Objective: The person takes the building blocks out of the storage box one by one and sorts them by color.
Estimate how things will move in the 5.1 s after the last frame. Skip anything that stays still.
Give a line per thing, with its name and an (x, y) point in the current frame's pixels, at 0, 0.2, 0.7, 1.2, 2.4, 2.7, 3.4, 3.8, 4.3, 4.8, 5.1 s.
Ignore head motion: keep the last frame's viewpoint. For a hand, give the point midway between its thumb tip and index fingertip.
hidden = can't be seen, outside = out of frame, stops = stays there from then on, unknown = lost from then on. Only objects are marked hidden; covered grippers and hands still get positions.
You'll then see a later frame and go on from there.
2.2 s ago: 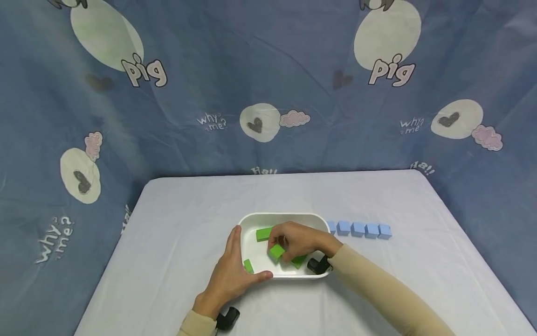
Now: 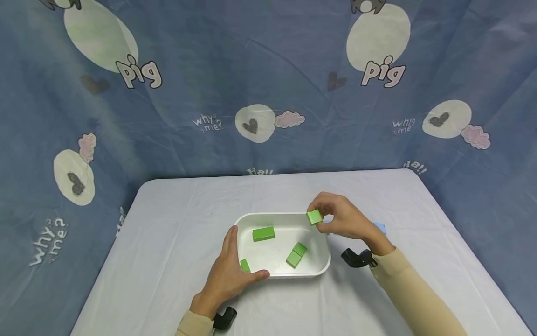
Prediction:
small green cube block: (315, 217) (319, 218) (331, 219) (337, 221) (334, 248) (333, 250) (332, 253) (332, 253) (332, 253) hidden hidden
right hand: (306, 219) (309, 220) (321, 221) (327, 224) (322, 250) (319, 253) (325, 238) (323, 227) (312, 218) (292, 207) (285, 204)

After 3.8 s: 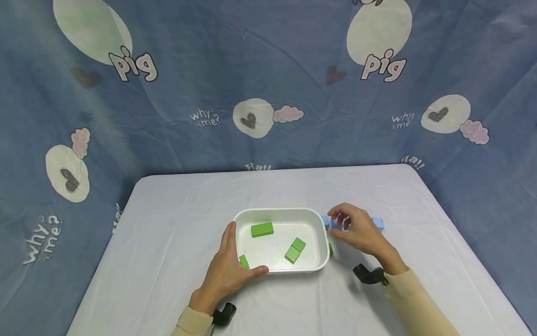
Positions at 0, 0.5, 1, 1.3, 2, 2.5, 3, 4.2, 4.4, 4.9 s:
right hand: (321, 223) (311, 215) (291, 203) (284, 201) (262, 207) (258, 213) (253, 227) (260, 236) (261, 236) (256, 238)

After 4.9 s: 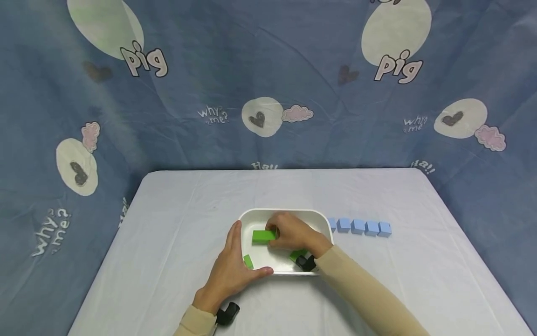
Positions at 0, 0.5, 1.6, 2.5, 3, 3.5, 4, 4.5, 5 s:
long green rectangular block: (264, 237) (273, 226) (319, 213) (349, 216) (356, 220) (351, 228) (352, 232) (355, 233) (357, 231)
right hand: (261, 238) (269, 228) (314, 215) (344, 218) (350, 222) (345, 229) (345, 234) (348, 235) (351, 233)

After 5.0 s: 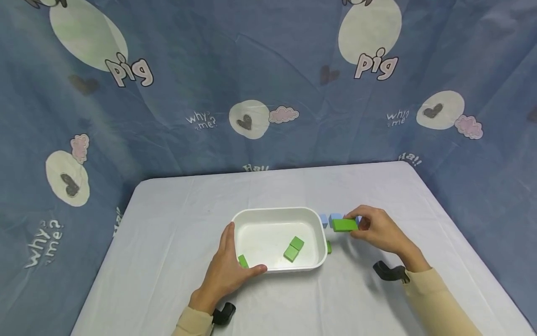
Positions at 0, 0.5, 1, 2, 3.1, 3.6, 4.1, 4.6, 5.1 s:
long green rectangular block: (345, 225) (342, 239) (342, 242) stops
right hand: (339, 227) (337, 240) (336, 243) (338, 225) (295, 212) (284, 229) (287, 244) stops

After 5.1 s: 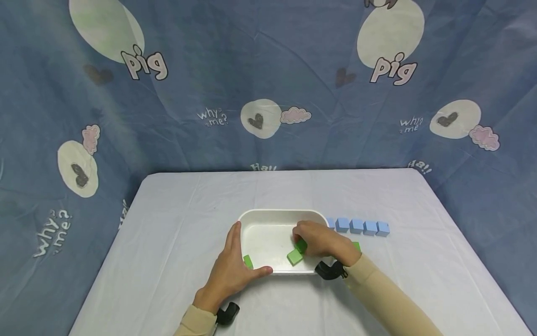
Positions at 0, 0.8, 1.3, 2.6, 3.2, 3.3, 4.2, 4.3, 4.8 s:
small green cube block: (301, 245) (294, 237) (294, 232) (299, 216) (300, 214) (301, 214) (307, 210) stops
right hand: (296, 246) (287, 238) (286, 234) (291, 216) (293, 215) (293, 215) (299, 213) stops

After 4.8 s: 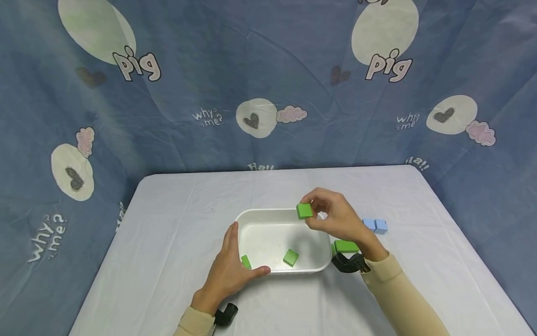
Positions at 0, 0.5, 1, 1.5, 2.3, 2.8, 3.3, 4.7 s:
small green cube block: (305, 211) (315, 212) (330, 208) (346, 209) (368, 218) (376, 225) (371, 238) (365, 246)
right hand: (296, 213) (306, 214) (321, 210) (337, 211) (358, 219) (364, 228) (361, 239) (357, 246)

